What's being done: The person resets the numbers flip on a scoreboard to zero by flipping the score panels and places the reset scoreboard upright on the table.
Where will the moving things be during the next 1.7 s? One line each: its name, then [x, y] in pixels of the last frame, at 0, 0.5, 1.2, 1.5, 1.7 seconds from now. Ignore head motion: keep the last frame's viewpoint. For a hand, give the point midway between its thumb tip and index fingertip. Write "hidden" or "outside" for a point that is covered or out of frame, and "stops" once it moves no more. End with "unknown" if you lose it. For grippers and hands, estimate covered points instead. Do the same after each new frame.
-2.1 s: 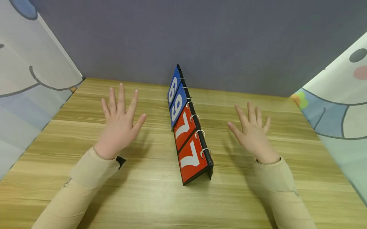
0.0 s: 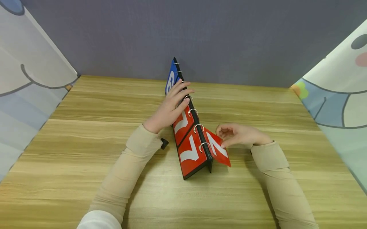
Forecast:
red 7/8 number card: [217, 148] [219, 143] [220, 141] [226, 138] [230, 134]
right hand: [220, 145] [225, 139] [229, 136] [236, 124] [246, 115]

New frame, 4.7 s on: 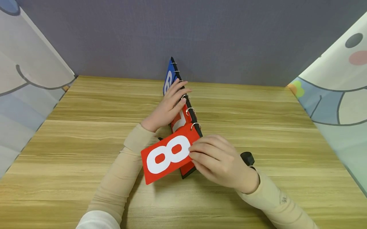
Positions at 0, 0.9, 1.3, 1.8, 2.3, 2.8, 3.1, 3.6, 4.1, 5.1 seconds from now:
red 7/8 number card: [169, 153] [186, 154] stops
right hand: [189, 158] [198, 164] [199, 160] [228, 127] [207, 130] [202, 142] [202, 143] [201, 147] [202, 147] [212, 147]

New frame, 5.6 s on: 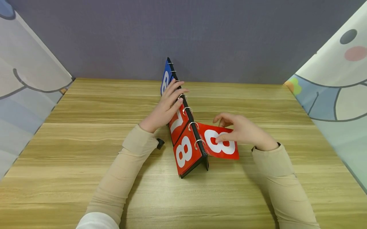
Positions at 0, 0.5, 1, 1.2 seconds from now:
red 8/9 number card: [218, 141] [227, 134] [223, 134] [229, 132]
right hand: [216, 133] [233, 118] [230, 120] [236, 115]

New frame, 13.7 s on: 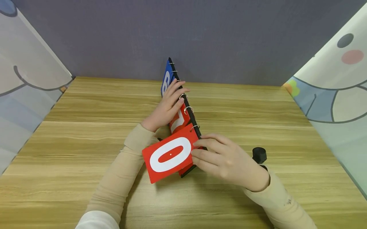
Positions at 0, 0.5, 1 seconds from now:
red 9/0 number card: [171, 154] [186, 151] [186, 152]
right hand: [194, 160] [193, 166] [207, 111]

